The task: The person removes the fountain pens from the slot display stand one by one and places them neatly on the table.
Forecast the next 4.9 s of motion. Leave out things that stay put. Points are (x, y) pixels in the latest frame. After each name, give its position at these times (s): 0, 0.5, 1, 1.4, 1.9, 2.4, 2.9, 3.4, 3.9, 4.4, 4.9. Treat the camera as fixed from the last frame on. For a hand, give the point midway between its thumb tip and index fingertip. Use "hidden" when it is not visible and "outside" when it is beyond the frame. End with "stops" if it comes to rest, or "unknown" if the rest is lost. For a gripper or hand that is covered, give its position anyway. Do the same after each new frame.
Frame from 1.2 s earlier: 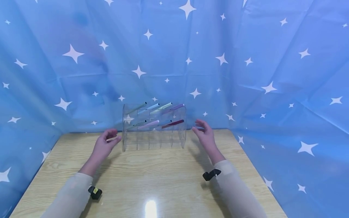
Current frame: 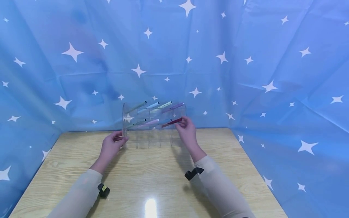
dark red fountain pen: (172, 123) (171, 122) (172, 122) (182, 117) (187, 119) (181, 126) (167, 137) (160, 145) (158, 146) (149, 156) (138, 162)
right hand: (182, 120) (174, 124) (175, 121) (184, 117) (192, 117) (184, 123) (169, 133) (161, 142) (159, 143) (151, 145) (142, 152)

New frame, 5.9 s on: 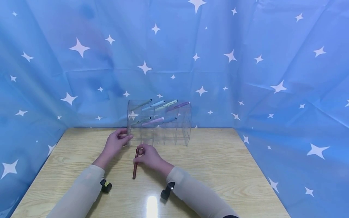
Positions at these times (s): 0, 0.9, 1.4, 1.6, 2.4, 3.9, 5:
blue fountain pen: (166, 122) (166, 122) (166, 122) (166, 122) (166, 121) (180, 120) (170, 133)
right hand: (139, 155) (148, 148) (169, 130) (177, 123) (168, 121) (180, 119) (174, 126)

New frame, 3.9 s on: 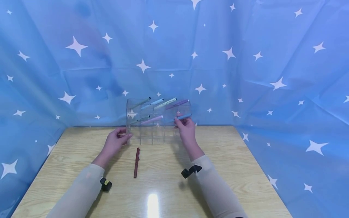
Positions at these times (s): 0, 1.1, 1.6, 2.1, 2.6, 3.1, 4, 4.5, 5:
blue fountain pen: (179, 118) (169, 131) (164, 138) (159, 144) (154, 150) (148, 158) (141, 164) stops
right hand: (180, 118) (173, 125) (169, 131) (165, 135) (158, 142) (152, 148) (145, 154) stops

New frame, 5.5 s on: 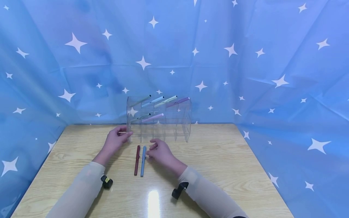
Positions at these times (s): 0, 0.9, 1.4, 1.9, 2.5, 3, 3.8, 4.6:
pale lilac fountain pen: (153, 117) (153, 117) (153, 117) (152, 117) (151, 117) (156, 115) (165, 112) (168, 118)
right hand: (152, 147) (166, 118) (159, 117) (154, 117) (153, 117) (157, 115) (167, 111) (169, 118)

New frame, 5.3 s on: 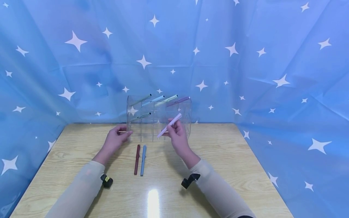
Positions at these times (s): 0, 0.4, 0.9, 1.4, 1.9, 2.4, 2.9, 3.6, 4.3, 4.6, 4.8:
pale lilac fountain pen: (170, 125) (166, 129) (162, 136) (162, 139) (160, 144) (155, 151) (151, 157) (148, 160) stops
right hand: (171, 123) (167, 127) (166, 132) (167, 131) (163, 137) (159, 145) (154, 150) stops

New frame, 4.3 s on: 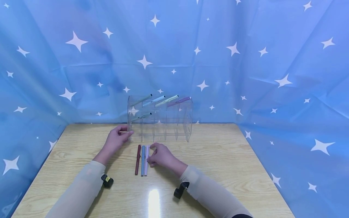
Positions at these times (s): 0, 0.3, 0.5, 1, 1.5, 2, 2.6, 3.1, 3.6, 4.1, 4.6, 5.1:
gray-green fountain pen: (142, 117) (142, 117) (142, 117) (142, 117) (142, 117) (142, 117) (141, 117) (142, 115) (149, 113) (156, 117) (158, 120) (160, 124)
right hand: (153, 154) (153, 154) (154, 153) (156, 137) (155, 120) (147, 116) (142, 117) (143, 116) (152, 112) (159, 115) (160, 117) (161, 120)

